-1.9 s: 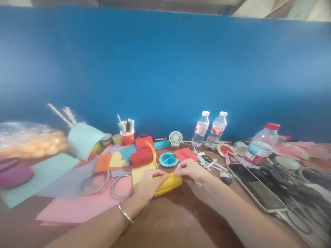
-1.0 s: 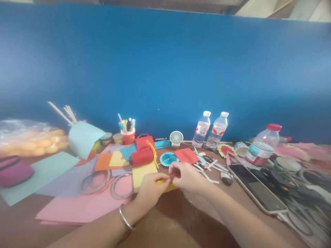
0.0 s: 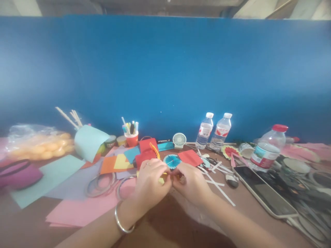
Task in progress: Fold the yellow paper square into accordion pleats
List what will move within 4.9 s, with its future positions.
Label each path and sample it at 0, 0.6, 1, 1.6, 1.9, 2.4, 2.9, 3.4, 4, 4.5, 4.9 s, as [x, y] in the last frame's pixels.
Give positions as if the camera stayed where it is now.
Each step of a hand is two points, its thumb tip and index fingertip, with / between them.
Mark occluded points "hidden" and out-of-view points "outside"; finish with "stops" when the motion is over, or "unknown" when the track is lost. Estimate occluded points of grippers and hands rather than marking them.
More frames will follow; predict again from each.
yellow pleated paper: [165, 177] [173, 163] [171, 171] [172, 169] [171, 173] [171, 170] [172, 178] [172, 179] [173, 183] [173, 184] [176, 190]
left hand: [166, 176]/[169, 177] [146, 156]/[150, 157] [158, 166]/[159, 169] [162, 169]/[164, 159] [163, 167]/[164, 165] [163, 169]/[164, 171] [167, 175]/[169, 177] [165, 176]/[164, 176] [167, 174]/[162, 172] [167, 176]/[163, 172] [167, 178]/[164, 172]
right hand: [176, 178]/[175, 180] [188, 163]/[188, 165] [182, 171]/[180, 171] [184, 163]/[184, 165] [180, 170]/[176, 163] [180, 169]/[178, 171] [175, 176]/[173, 176] [178, 177]/[174, 179] [177, 179]/[178, 186] [177, 178]/[180, 187] [175, 185]/[175, 187]

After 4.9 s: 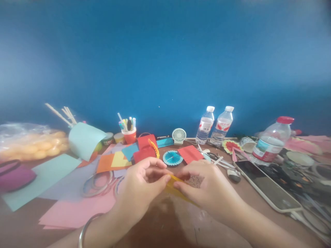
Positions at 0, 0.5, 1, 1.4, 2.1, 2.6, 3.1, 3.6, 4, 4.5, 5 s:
yellow pleated paper: [176, 189] [183, 197] [184, 197] [184, 198] [173, 186] [173, 185] [174, 185] [174, 189] [175, 183] [173, 180] [174, 180]
left hand: [166, 176]/[163, 169] [168, 177]/[162, 170] [169, 179]/[163, 171] [169, 176]/[164, 174] [163, 178]/[167, 179] [167, 178]/[166, 176] [163, 183]/[164, 187] [167, 179]/[167, 187] [166, 176]/[165, 181] [164, 172]/[165, 178] [167, 174]/[167, 178]
right hand: [176, 183]/[175, 186] [175, 180]/[178, 188] [177, 180]/[178, 189] [177, 181]/[178, 190] [177, 184]/[175, 189] [179, 179]/[176, 186] [179, 181]/[177, 187] [180, 180]/[177, 187] [182, 175]/[179, 180] [182, 169]/[181, 172] [183, 170]/[179, 171]

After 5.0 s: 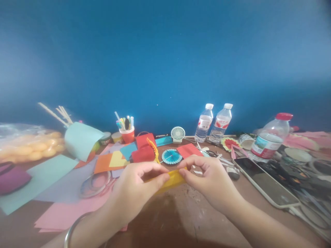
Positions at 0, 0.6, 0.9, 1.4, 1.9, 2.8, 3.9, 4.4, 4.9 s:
yellow pleated paper: [172, 180] [167, 193] [168, 192] [169, 190] [182, 161] [164, 174] [167, 180] [167, 179] [170, 173]
left hand: [166, 173]/[165, 178] [167, 176]/[166, 183] [167, 175]/[165, 181] [164, 176]/[162, 183] [145, 153]/[145, 156] [154, 176]/[155, 182] [153, 172]/[159, 169] [153, 173]/[158, 177] [145, 160]/[152, 158]
right hand: [181, 170]/[178, 170] [173, 175]/[171, 178] [178, 171]/[171, 175] [177, 172]/[177, 176] [188, 155]/[188, 158] [184, 166]/[179, 161] [177, 171]/[174, 174] [176, 174]/[171, 176] [181, 164]/[178, 168]

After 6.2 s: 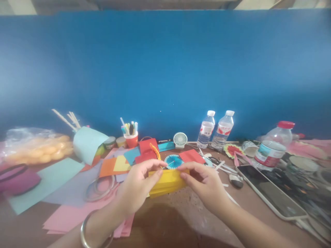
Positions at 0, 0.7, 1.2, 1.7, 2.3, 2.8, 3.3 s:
yellow pleated paper: [169, 182] [173, 176] [174, 180] [176, 177] [181, 190] [182, 194] [183, 195]
left hand: [161, 169]/[165, 169] [166, 177]/[166, 174] [166, 182]/[167, 182] [166, 183]/[167, 182] [169, 205]/[173, 204] [180, 240]/[187, 220] [170, 222]/[184, 216]
right hand: [181, 174]/[177, 172] [182, 179]/[178, 174] [180, 182]/[176, 176] [182, 182]/[180, 186] [188, 194]/[189, 199] [189, 208]/[193, 215] [186, 209]/[190, 217]

